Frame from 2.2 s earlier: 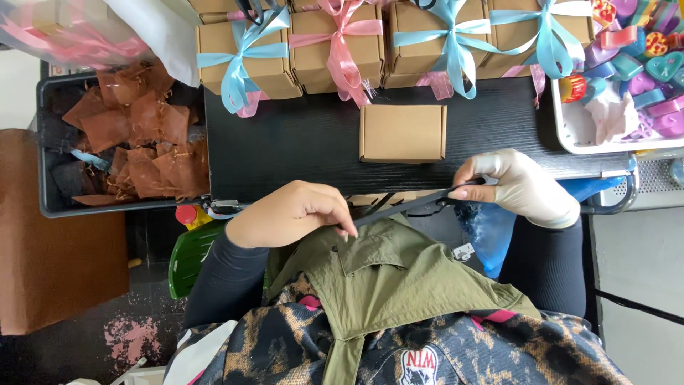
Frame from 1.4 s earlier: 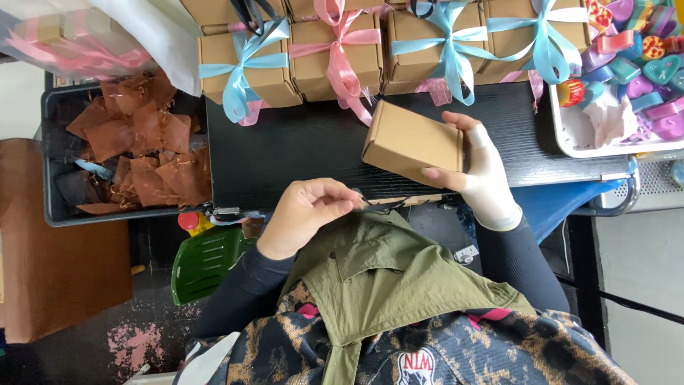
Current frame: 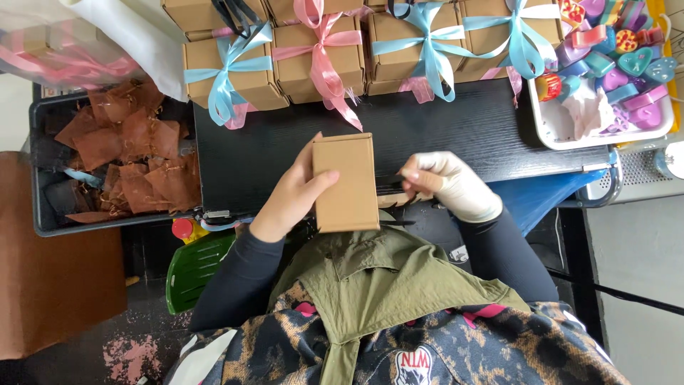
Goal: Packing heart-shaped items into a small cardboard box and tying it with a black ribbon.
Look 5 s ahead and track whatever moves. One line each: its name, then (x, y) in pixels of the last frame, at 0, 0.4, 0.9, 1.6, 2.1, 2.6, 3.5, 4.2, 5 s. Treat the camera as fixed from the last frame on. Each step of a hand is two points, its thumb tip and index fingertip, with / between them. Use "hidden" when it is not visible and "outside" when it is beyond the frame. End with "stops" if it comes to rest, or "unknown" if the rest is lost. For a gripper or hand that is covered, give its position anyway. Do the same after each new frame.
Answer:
small closed cardboard box: (345, 183) (357, 174) (359, 173) (359, 173) (359, 173) (359, 173) (366, 162) (383, 174) (401, 168)
black ribbon: (391, 186) (401, 177) (397, 180) (368, 175) (423, 161) (440, 160) (424, 155) (361, 193) (393, 173)
left hand: (334, 175)/(326, 136) (353, 169)/(311, 128) (303, 202)/(311, 137) (345, 201)/(377, 125) (377, 216)/(397, 143) (374, 218)/(394, 162) (409, 186)/(409, 152) (385, 156)/(373, 111) (379, 166)/(382, 123)
right hand: (409, 174)/(408, 185) (415, 166)/(411, 174) (415, 183)/(419, 142) (400, 180)/(391, 184) (502, 151)/(475, 164) (522, 139)/(503, 140) (336, 239)/(330, 238) (387, 141)/(392, 115) (411, 178)/(438, 178)

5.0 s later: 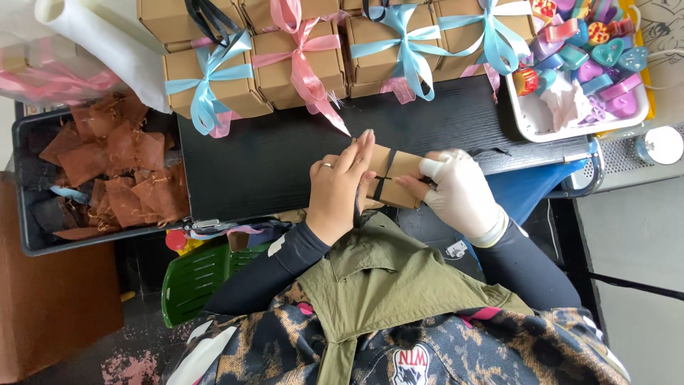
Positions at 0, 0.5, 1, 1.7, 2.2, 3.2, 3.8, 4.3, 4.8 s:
small closed cardboard box: (389, 175) (391, 185) (406, 185) (444, 149) (453, 122) (428, 145) (376, 175) (366, 177) (368, 175)
black ribbon: (383, 180) (382, 189) (409, 191) (418, 153) (421, 131) (426, 138) (382, 179) (367, 180) (368, 177)
left hand: (369, 173)/(368, 131) (368, 174)/(368, 138) (348, 178)/(345, 141) (362, 203)/(378, 188) (379, 203)/(389, 191) (355, 183)/(363, 160) (354, 200)/(340, 171) (348, 180)/(327, 157) (365, 185)/(335, 162)
right hand: (400, 183)/(427, 182) (412, 198)/(407, 207) (445, 183)/(443, 205) (436, 162)/(414, 172) (439, 158)/(421, 174) (460, 168)/(432, 151) (407, 191)/(406, 178) (394, 170)/(392, 181) (401, 149)/(392, 169)

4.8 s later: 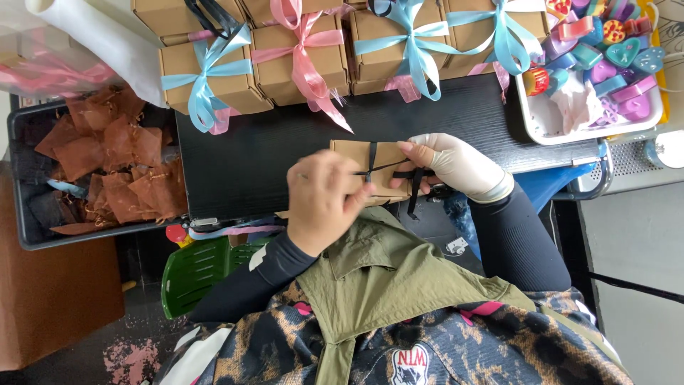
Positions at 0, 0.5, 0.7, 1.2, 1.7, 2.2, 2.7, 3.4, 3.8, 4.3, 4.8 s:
small closed cardboard box: (371, 170) (368, 169) (370, 170) (369, 172) (372, 170) (384, 168) (386, 168) (392, 165) (388, 158) (371, 159) (376, 161)
black ribbon: (371, 172) (368, 171) (381, 174) (369, 174) (372, 172) (388, 161) (389, 155) (396, 163) (393, 164) (372, 161) (374, 167)
left hand: (368, 180)/(337, 156) (406, 219)/(403, 181) (380, 206)/(373, 178) (275, 138)/(271, 132) (373, 180)/(365, 174) (380, 169)/(371, 167) (383, 164)/(374, 163) (388, 159)/(379, 159) (405, 178)/(380, 155) (362, 164)/(331, 158) (344, 177)/(332, 189)
right hand: (405, 144)/(395, 164) (408, 146)/(407, 167) (407, 147)/(394, 166) (409, 146)/(402, 167) (409, 155)/(396, 173) (443, 95)/(461, 101) (392, 192)/(388, 174) (416, 214)/(421, 203) (424, 183)/(431, 173) (392, 170)/(406, 146) (393, 166)/(411, 164)

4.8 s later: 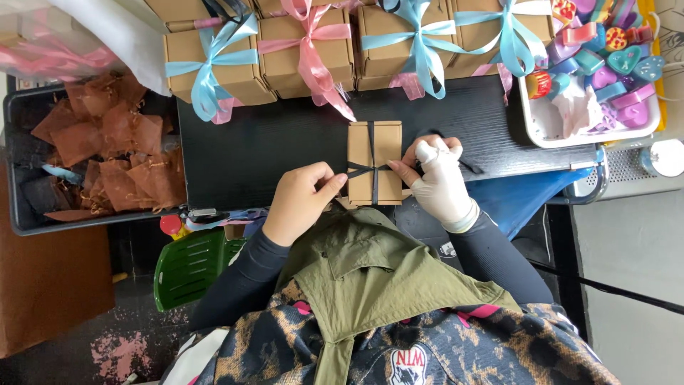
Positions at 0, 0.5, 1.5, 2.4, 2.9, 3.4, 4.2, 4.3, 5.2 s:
black ribbon: (373, 168) (367, 168) (359, 165) (357, 167) (367, 164) (369, 173) (366, 170) (366, 169) (376, 175)
left hand: (343, 177)/(330, 189) (328, 176)/(319, 176) (350, 175)/(334, 172) (335, 199)/(338, 202) (358, 173)/(366, 161) (363, 171)/(346, 171) (360, 172)/(362, 126) (361, 165)/(372, 141) (373, 177)/(367, 161)
right hand: (391, 168)/(410, 166) (397, 182)/(372, 166) (380, 181)/(362, 167) (382, 182)/(362, 167) (382, 182)/(368, 171) (387, 164)/(396, 150) (361, 192)/(370, 186) (355, 215)/(367, 207) (384, 181)/(396, 170)

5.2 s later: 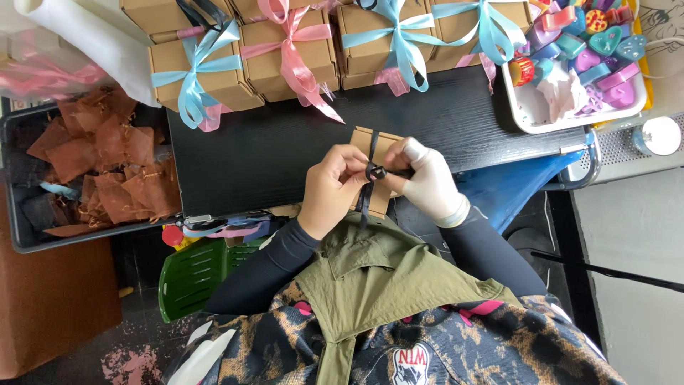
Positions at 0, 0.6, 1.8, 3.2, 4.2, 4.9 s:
small closed cardboard box: (374, 171) (385, 167) (378, 154) outside (493, 31) (493, 31)
black ribbon: (373, 171) (382, 170) (376, 165) outside (501, 39) (501, 39)
left hand: (370, 173)/(363, 158) (338, 169)/(310, 162) (377, 210)/(355, 150) (337, 168)/(331, 146) (346, 165)/(346, 158) (343, 154)/(342, 147)
right hand: (381, 177)/(393, 165) (412, 163)/(422, 168) (373, 201)/(372, 142) (503, 54)/outside (410, 191)/(417, 180) (460, 177)/(457, 176)

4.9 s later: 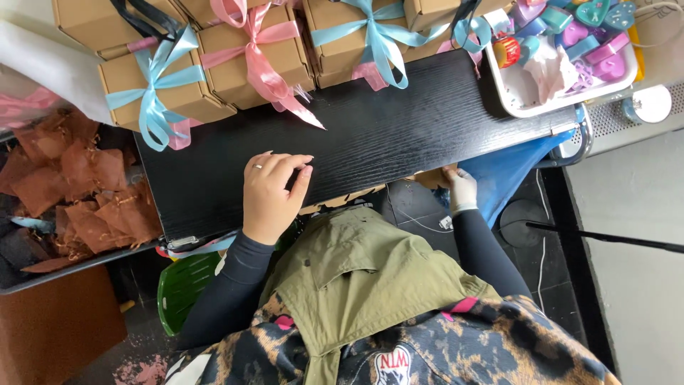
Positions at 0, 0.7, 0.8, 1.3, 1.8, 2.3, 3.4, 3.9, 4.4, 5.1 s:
cardboard box with open lid: (433, 178) (446, 204) (447, 202) (331, 128) (325, 126) stops
clump of shredded paper filler: hidden hidden hidden hidden hidden (420, 199) (413, 186) (420, 193) (480, 185) (476, 189)
blue plastic bag: (502, 173) (502, 173) (502, 173) (502, 173) (495, 187) (506, 187) (500, 177) (503, 181) (493, 174) (499, 171)
left hand: (309, 168)/(308, 160) (412, 258)/(415, 240) (408, 234)/(412, 227) (303, 150)/(305, 123) (386, 262)/(406, 260) (414, 212)/(413, 188) (406, 207)/(399, 196) (417, 207)/(415, 188) (417, 208)/(416, 204) (413, 220)/(424, 176)
right hand: (449, 167)/(445, 166) (477, 201)/(457, 183) (474, 200)/(451, 183) (494, 168)/(531, 160) (451, 174)/(442, 183) (429, 180)/(421, 177) (426, 179)/(419, 173) (413, 198)/(416, 182) (501, 172)/(480, 174) (521, 178)/(488, 181)

